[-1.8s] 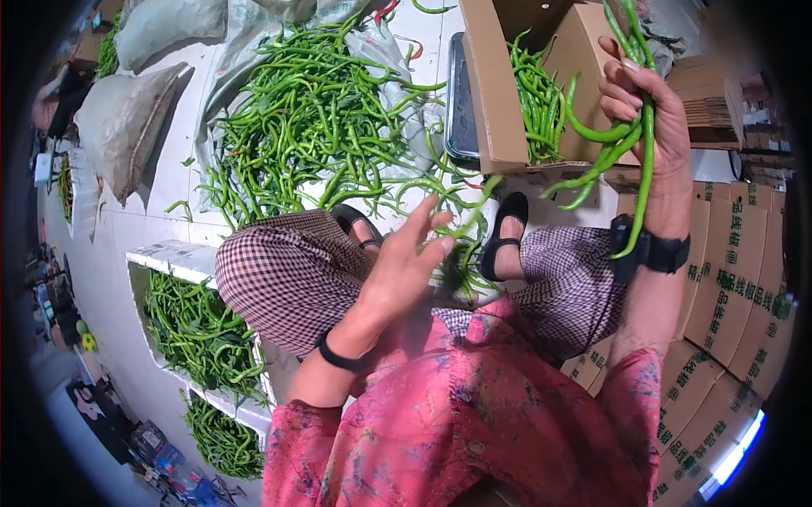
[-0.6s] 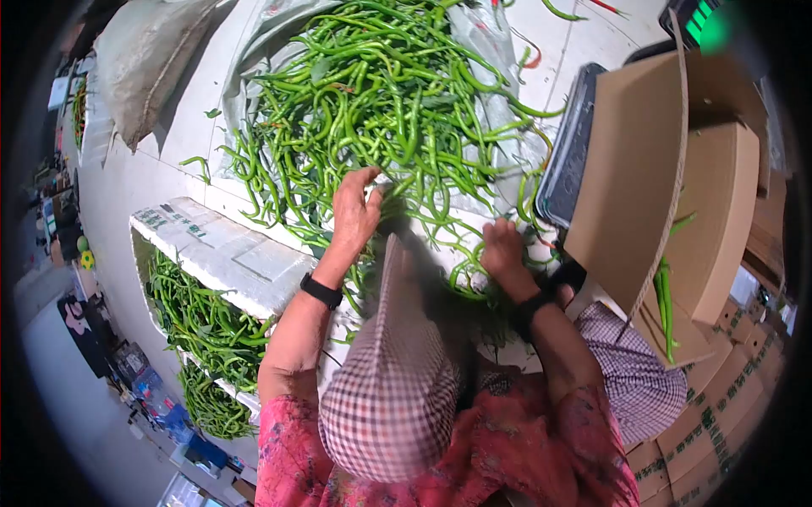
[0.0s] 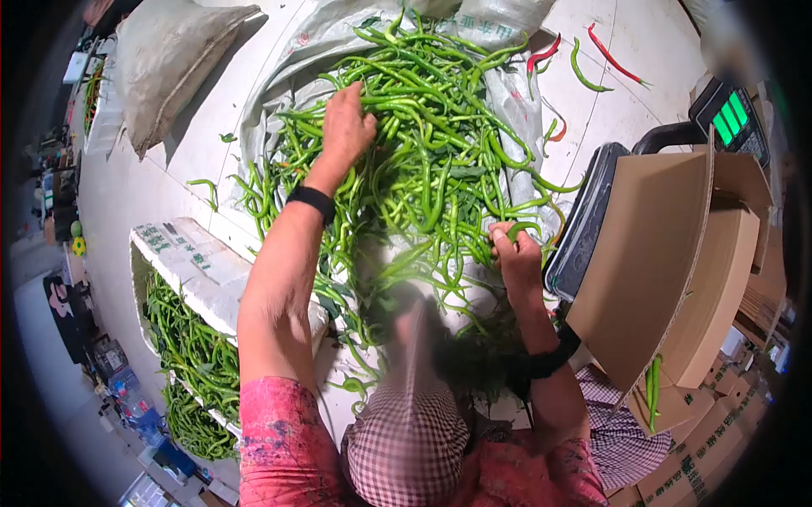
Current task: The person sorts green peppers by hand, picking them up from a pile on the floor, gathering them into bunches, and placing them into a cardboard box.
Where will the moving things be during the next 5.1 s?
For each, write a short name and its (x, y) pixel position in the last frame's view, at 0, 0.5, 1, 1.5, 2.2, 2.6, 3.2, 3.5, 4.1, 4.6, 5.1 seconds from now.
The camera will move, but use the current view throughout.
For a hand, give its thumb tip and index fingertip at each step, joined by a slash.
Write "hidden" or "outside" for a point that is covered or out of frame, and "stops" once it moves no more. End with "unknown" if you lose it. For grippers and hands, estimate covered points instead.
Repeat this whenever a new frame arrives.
large handful of green peppers: (403, 112) (406, 97) (408, 114) (431, 133) (472, 184) hidden hidden hidden hidden hidden hidden
bunch of green peppers: hidden hidden hidden hidden hidden (468, 211) (492, 207) (456, 224) (445, 216) (454, 199) (454, 220)
left hand: (368, 115)/(359, 81) (377, 76)/(344, 70) (398, 109)/(385, 86) (413, 204)/(401, 112) (419, 204)/(397, 160) (450, 221)/(446, 178) (487, 263)/(474, 191) (449, 246)/(434, 216) (448, 180)/(437, 167) (462, 227)/(428, 189) (469, 226)/(451, 194)
right hand: (497, 235)/(492, 234) (459, 149)/(451, 145) (440, 119)/(437, 127) (456, 172)/(442, 157) (522, 250)/(523, 234) (493, 261)/(499, 248) (510, 252)/(515, 231) (498, 239)/(489, 230) (494, 224)/(491, 222) (474, 231)/(473, 219) (493, 228)/(488, 216)

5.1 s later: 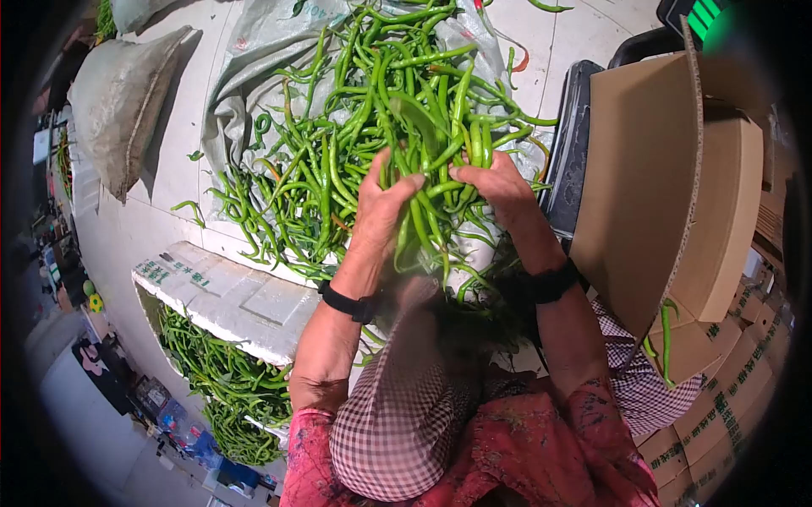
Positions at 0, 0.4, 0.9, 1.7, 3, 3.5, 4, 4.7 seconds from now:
bunch of green peppers: (412, 177) (420, 187) (375, 233) outside (506, 449) (513, 432) (495, 472) (527, 429)
few curved green peppers: (478, 143) (501, 162) (516, 175) (675, 428) (584, 427) (604, 404) hidden (647, 315)
green pepper: hidden hidden hidden hidden hidden hidden (557, 434) (584, 390)
left hand: (426, 181)/(407, 151) (431, 212)/(393, 163) (419, 244)/(390, 157) outside/(626, 494) (526, 451)/(538, 394) (539, 436)/(536, 390) (499, 484)/(510, 426) (538, 445)/(534, 375)
right hand: (457, 177)/(450, 165) (479, 193)/(465, 179) (501, 227)/(497, 184) (570, 465)/(614, 476) (543, 470)/(535, 420) (546, 445)/(546, 419) unknown

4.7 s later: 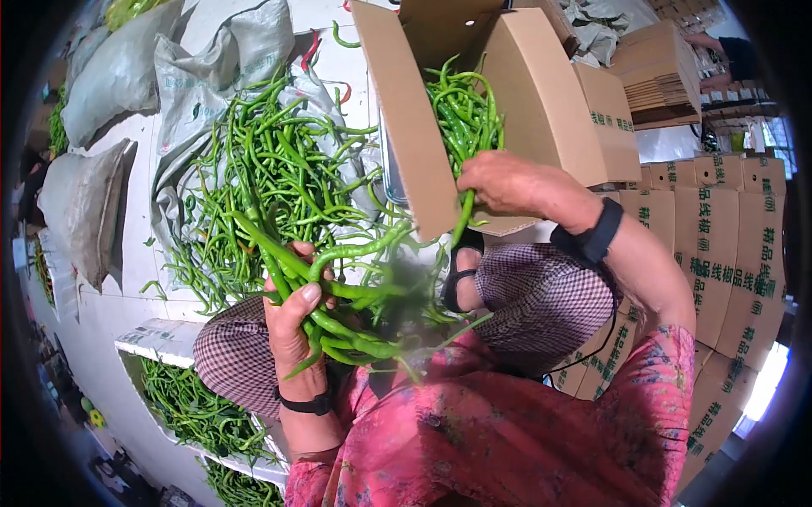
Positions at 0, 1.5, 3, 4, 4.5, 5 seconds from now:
bunch of green peppers: (315, 289) (315, 307) (304, 318) (313, 313) (325, 303) (301, 318)
green pepper: (355, 248) (440, 253) hidden hidden hidden hidden
green pepper: hidden hidden hidden (349, 308) (356, 276) hidden
left hand: (310, 288)/(306, 247) (305, 290)/(316, 260) (279, 281)/(306, 255) (306, 293)/(311, 246) (329, 279)/(325, 249) (291, 290)/(288, 252)
right hand: (481, 201)/(460, 190) (430, 257)/(442, 247) (427, 285)/(418, 257) (356, 308)/(347, 314) (385, 297)/(383, 293) (414, 301)/(411, 287)

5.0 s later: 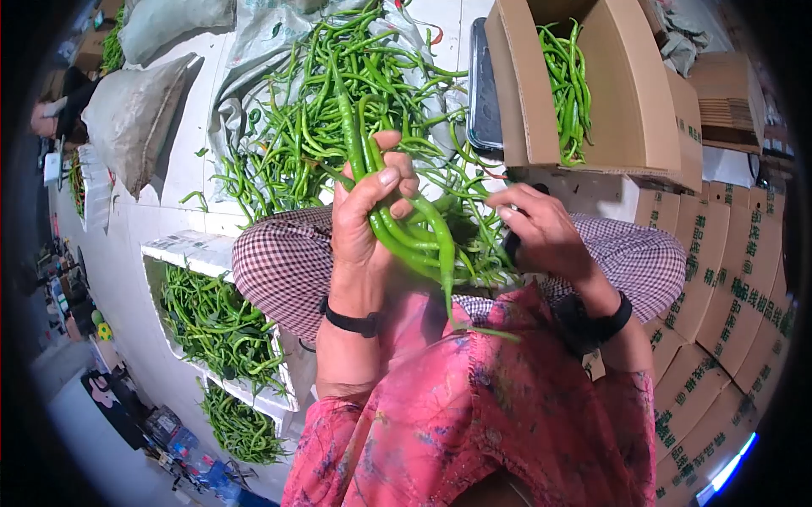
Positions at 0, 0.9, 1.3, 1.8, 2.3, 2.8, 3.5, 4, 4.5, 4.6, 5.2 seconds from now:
bunch of green peppers: (387, 209) (358, 198) (367, 199) (371, 196) (369, 191) (356, 198) (378, 187) (387, 202) (378, 231) (380, 233) (369, 228)
pair of green peppers: hidden hidden hidden hidden (458, 176) (447, 143) (418, 139) (458, 162) (623, 76) (588, 79) hidden
long curved green pepper: hidden hidden hidden hidden hidden hidden hidden hidden (444, 228) (448, 228) (489, 215)
left hand: (388, 172)/(389, 138) (370, 169)/(362, 140) (381, 168)/(371, 142) (383, 169)/(374, 139) (384, 168)/(371, 143) (364, 170)/(351, 144) (414, 174)/(392, 150) (398, 172)/(395, 148) (351, 181)/(377, 137) (346, 181)/(374, 136) (335, 175)/(351, 134)
right hand: (501, 224)/(501, 210) (501, 210)/(499, 210) (487, 241)/(496, 235) (480, 247)/(480, 242) (455, 203)/(461, 198) (440, 143)/(418, 148) (426, 173)/(427, 146) (471, 155)/(442, 161) (623, 64)/(607, 50) (609, 85)/(600, 59) (503, 238)/(478, 238)

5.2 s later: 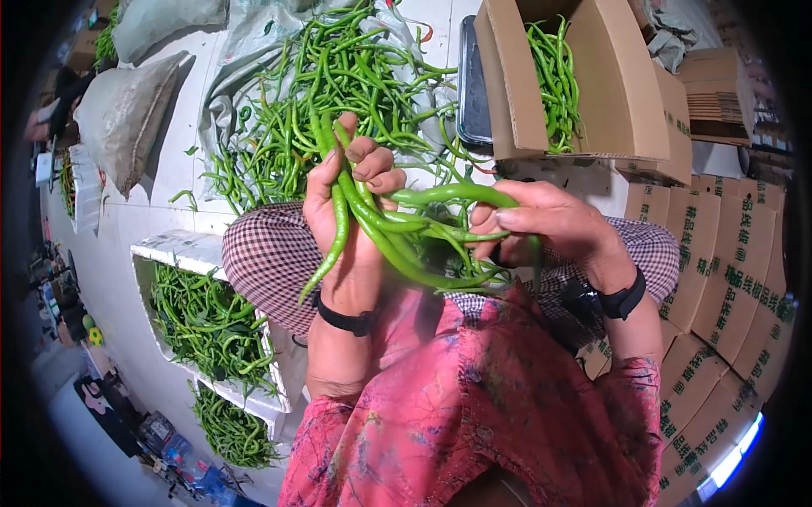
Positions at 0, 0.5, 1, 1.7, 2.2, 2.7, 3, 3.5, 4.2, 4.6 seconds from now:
bunch of green peppers: (362, 209) (337, 201) (365, 209) (404, 200) (382, 203) (393, 196) (414, 185) (377, 163) (407, 186) (436, 176)
long curved green pepper: (482, 195) (547, 161) (638, 78) hidden hidden hidden hidden hidden hidden hidden
green pepper: hidden hidden hidden hidden (433, 217) (441, 215) (453, 146) (519, 127) hidden hidden
left hand: (327, 155)/(344, 117) (285, 156)/(302, 122) (329, 150)/(353, 115) (369, 136)/(406, 129) (356, 140)/(381, 126) (367, 141)/(397, 121) (415, 152)/(430, 141) (372, 135)/(385, 139) (380, 138)/(399, 127) (441, 166)/(449, 147)
right hand: (497, 216)/(471, 219) (572, 178)/(527, 195) (661, 84)/(648, 58) (446, 204)/(464, 200) (507, 220)/(511, 221) (421, 267)/(423, 257) (438, 230)/(430, 215) (483, 183)/(481, 181) (423, 221)/(411, 226) (456, 183)/(428, 191)

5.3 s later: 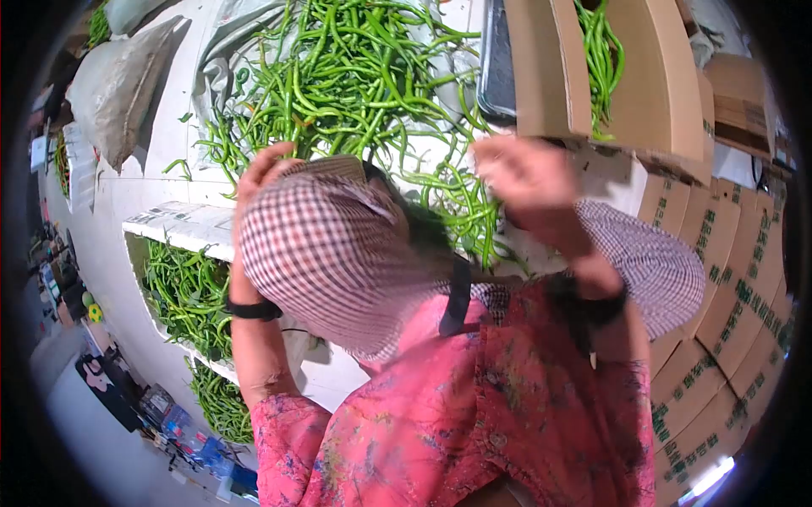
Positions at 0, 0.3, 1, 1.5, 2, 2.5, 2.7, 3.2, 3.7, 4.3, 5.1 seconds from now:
bunch of green peppers: hidden hidden hidden (339, 38) (313, 37) (357, 57) (348, 60) (281, 41) outside (236, 4) (441, 99)
left hand: (288, 164)/(289, 149) (356, 143)/(348, 133) (277, 91)/(278, 87) (351, 42)/(327, 25) (316, 61)/(312, 53) (377, 60)/(369, 60) (366, 66)/(361, 64) (295, 66)/(307, 48) (294, 38)/(291, 10) (279, 36)/outside (510, 172)/(479, 107)
right hand: (495, 164)/(490, 151) (437, 172)/(436, 165) (397, 39)/(420, 32) (384, 56)/(413, 46) (401, 47)/(400, 45) (375, 96)/(383, 70) (365, 109)/(368, 71) (371, 78)/(369, 71) outside outside (479, 122)/(483, 111)

